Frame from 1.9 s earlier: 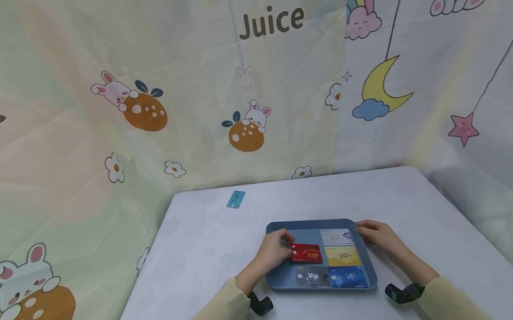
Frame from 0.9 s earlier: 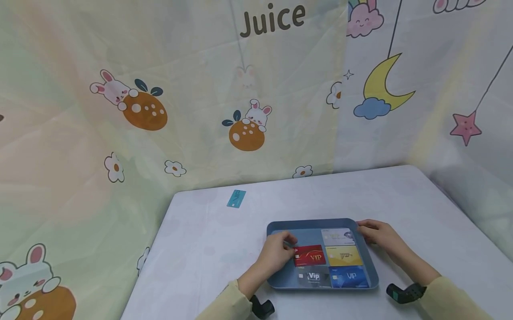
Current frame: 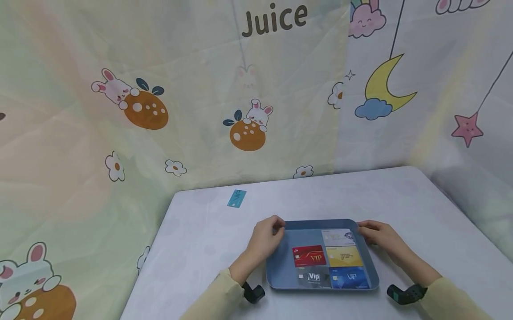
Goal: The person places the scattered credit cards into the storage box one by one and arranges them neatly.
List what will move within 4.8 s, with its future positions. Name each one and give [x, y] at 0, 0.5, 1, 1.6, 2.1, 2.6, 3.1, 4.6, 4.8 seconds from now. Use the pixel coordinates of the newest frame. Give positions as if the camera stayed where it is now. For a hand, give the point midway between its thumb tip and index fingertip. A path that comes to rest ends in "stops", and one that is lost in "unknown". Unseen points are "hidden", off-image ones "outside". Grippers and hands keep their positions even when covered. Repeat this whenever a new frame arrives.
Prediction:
left hand: [287, 228] [276, 218] [263, 212] [252, 212] [248, 211] [244, 209] [240, 208] [236, 204] [236, 203]

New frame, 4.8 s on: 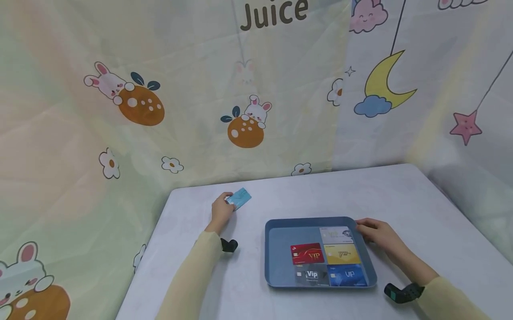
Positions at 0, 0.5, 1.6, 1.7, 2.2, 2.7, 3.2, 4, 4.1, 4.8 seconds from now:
teal VIP card: [239, 199] [244, 198] [253, 201] [253, 201] [261, 203] [269, 206] [274, 210] [285, 221] [287, 222] [297, 229]
left hand: [234, 201] [238, 198] [247, 202] [247, 202] [253, 204] [261, 208] [266, 212] [277, 222] [279, 223] [286, 227]

